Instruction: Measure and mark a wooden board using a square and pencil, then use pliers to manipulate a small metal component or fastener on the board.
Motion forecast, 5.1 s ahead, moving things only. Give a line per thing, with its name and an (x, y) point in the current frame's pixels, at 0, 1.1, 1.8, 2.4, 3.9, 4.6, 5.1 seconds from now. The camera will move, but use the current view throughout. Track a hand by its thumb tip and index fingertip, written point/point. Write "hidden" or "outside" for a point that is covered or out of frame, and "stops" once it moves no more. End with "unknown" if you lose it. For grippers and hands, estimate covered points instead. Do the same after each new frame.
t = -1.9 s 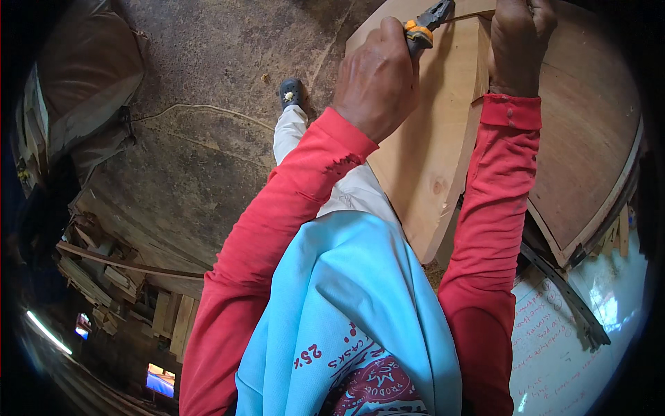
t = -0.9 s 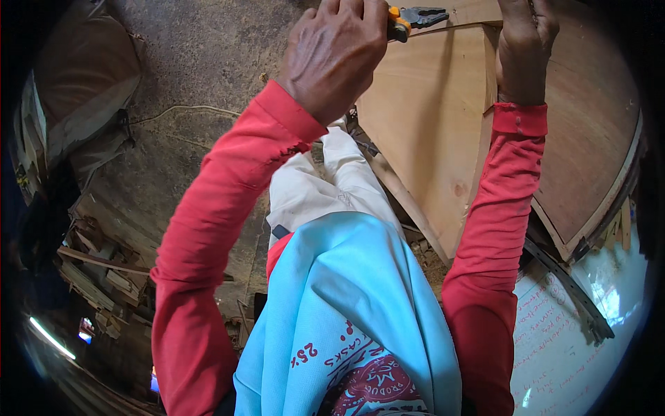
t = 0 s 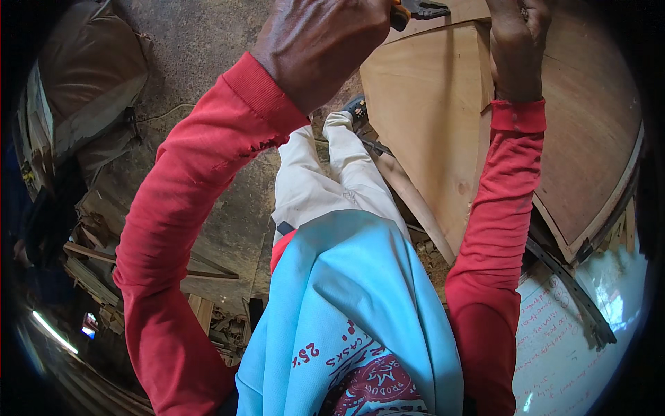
pliers with yellow and black handles: (400, 10) (409, 16) (411, 20) (403, 14) (401, 30) (399, 15) outside
light wooden workpiece of joined boards: (436, 88) (448, 88) (447, 85) (451, 81) (456, 82) (456, 83) (442, 59)
left hand: (381, 12)/outside (389, 23)/(381, 8) (391, 34)/(385, 21) (378, 23)/(372, 12) (399, 45)/(390, 32) (371, 29)/(371, 14) outside

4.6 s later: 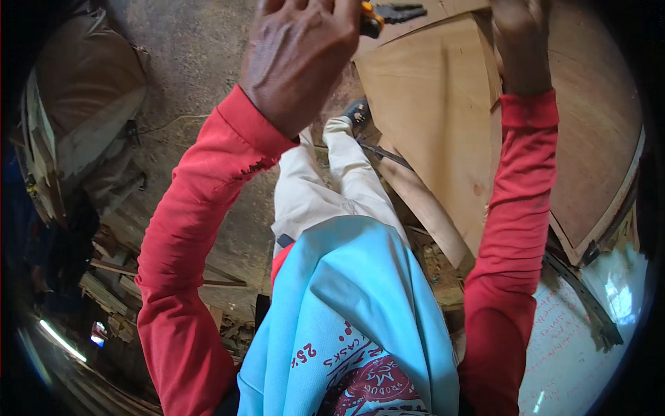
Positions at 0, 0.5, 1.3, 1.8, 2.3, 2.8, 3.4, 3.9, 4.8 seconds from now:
pliers with yellow and black handles: (374, 17) outside (362, 62) (405, 81) (395, 104) (401, 114) (397, 108) (403, 114) (379, 77)
light wooden workpiece of joined boards: (436, 83) (421, 58) (444, 67) (433, 101) (398, 107) stops
left hand: (346, 34)/(344, 19) outside (362, 78)/(351, 65) (414, 111)/(402, 109) (388, 132)/(371, 122) (403, 146)/(394, 142) (398, 137)/(374, 129) (412, 142)/(402, 147) (337, 82)/(347, 61)

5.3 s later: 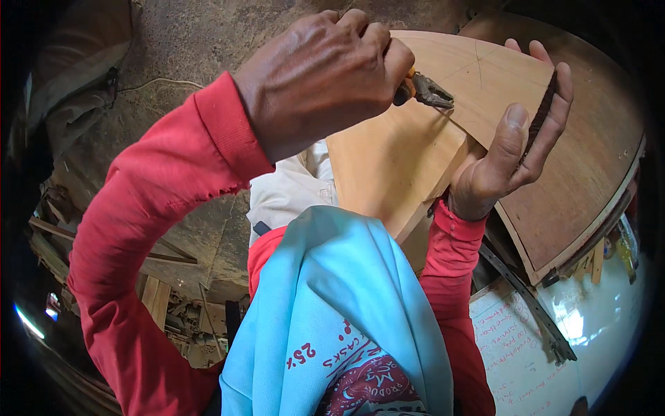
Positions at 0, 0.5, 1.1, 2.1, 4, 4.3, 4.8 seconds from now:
pliers with yellow and black handles: (414, 85) (410, 83) (411, 93) (399, 101) (395, 94) (399, 87) (409, 83)
left hand: (365, 71)/(378, 52) (377, 70)/(371, 51) (374, 77)/(369, 59) (376, 105)/(376, 89) (366, 100)/(373, 80) (365, 88)/(377, 64) (371, 76)/(387, 54)

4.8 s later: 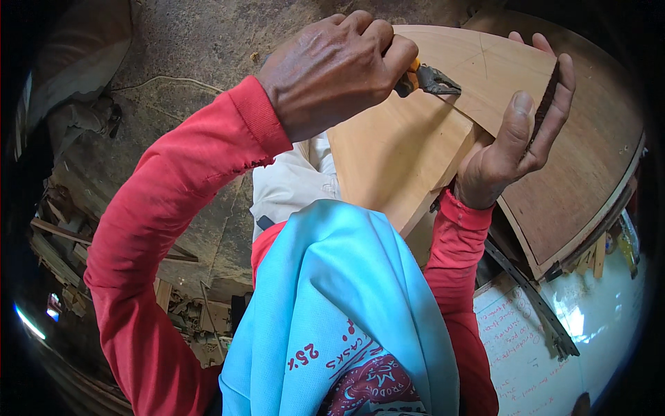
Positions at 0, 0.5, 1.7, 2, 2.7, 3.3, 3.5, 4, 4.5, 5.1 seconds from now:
pliers with yellow and black handles: (415, 76) (404, 90) (414, 115) (418, 119) (410, 115) (413, 111) (405, 102) (412, 118) (417, 138) (417, 114)
left hand: (376, 69)/(392, 48) (380, 93)/(382, 77) (409, 140)/(393, 125) (412, 141)/(396, 131) (405, 140)/(390, 127) (394, 129)/(387, 113) (375, 117)/(373, 100) (405, 141)/(396, 136) (424, 169)/(421, 170) (411, 136)/(396, 120)

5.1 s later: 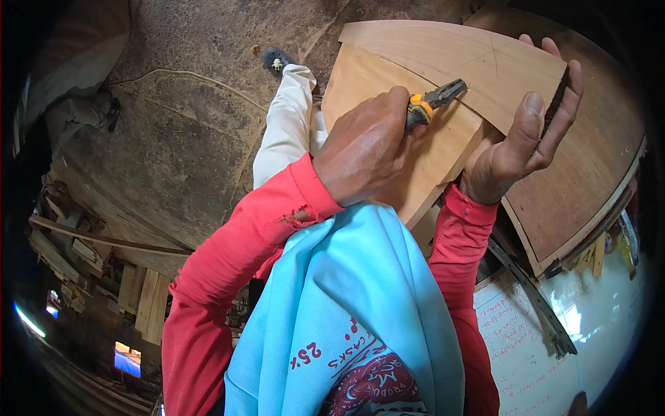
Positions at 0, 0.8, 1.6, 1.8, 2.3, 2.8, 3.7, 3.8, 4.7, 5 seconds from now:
pliers with yellow and black handles: (421, 107) (418, 88) (407, 109) (410, 104) (410, 102) (403, 97) (408, 101) (412, 109) (408, 105) (419, 104)
light wooden workpiece of joined boards: (439, 107) (440, 109) (433, 105) (428, 104) (425, 98) (423, 98) (428, 97) (428, 99) (435, 105) (432, 103)
left hand: (414, 129)/(400, 112) (387, 97)/(388, 79) (404, 131)/(391, 116) (404, 128)/(391, 110) (407, 130)/(390, 115) (379, 116)/(375, 103) (392, 125)/(386, 108) (406, 131)/(397, 117) (404, 125)/(389, 114) (413, 132)/(397, 115)
right hand: (536, 98)/(572, 67) (538, 94)/(571, 62) (535, 89)/(569, 56) (556, 104)/(567, 50) (546, 81)/(562, 43) (543, 82)/(559, 42) (543, 77)/(558, 36) (543, 79)/(558, 38) (549, 90)/(565, 51) (548, 88)/(562, 49)

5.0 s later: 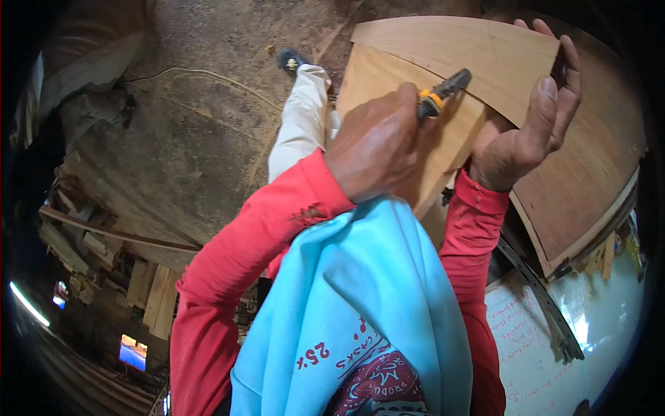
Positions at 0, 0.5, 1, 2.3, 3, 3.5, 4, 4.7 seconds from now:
pliers with yellow and black handles: (430, 100) (422, 73) (414, 71) (404, 87) (423, 61) (429, 97) (414, 84) (421, 82)
left hand: (425, 127)/(410, 110) (387, 76)/(394, 59) (398, 82)/(389, 64) (394, 108)/(385, 90) (389, 56)/(396, 41) (425, 121)/(410, 115) (409, 103)/(395, 87) (401, 91)/(392, 76)

